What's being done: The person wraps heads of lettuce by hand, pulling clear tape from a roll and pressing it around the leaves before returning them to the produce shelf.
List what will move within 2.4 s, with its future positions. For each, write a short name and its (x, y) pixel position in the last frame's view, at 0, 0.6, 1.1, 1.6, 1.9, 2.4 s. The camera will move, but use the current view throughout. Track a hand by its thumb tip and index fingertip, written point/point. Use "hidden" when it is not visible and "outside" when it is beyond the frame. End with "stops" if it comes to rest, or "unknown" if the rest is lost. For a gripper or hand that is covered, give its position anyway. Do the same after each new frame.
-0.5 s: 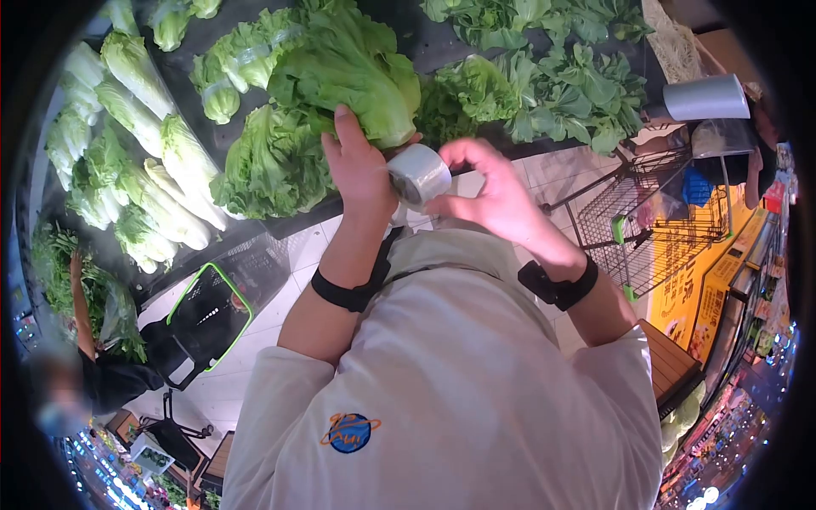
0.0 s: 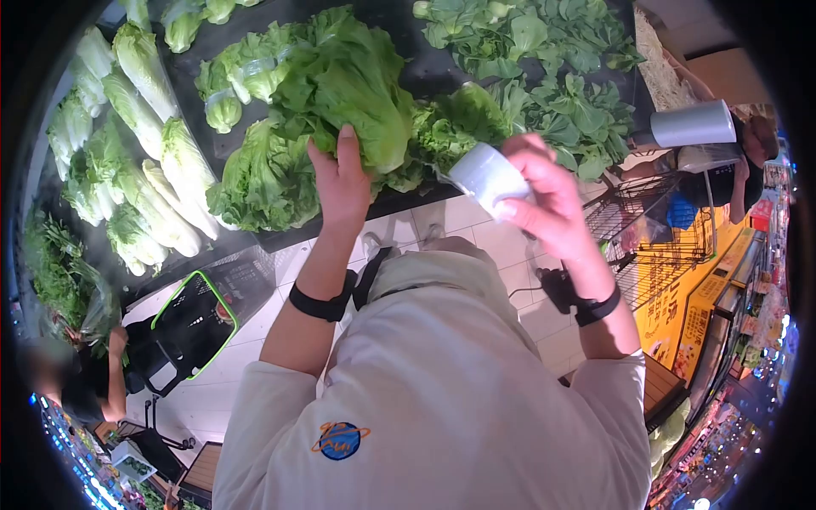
large green lettuce head: (347, 87) (396, 109) (402, 109) (402, 101) (399, 106) (443, 132)
roll of clear tape: (490, 180) (450, 162) (444, 157) (442, 156) (457, 167) (511, 187)
left hand: (344, 128)/(336, 124) (396, 167)/(365, 132) (409, 173)/(369, 133) (420, 153)/(408, 133) (413, 148)/(407, 129) (408, 149)/(418, 126)
right hand: (494, 211)/(496, 186) (437, 173)/(464, 165) (434, 162)/(458, 153) (437, 168)/(456, 150) (450, 183)/(477, 169) (493, 225)/(519, 179)

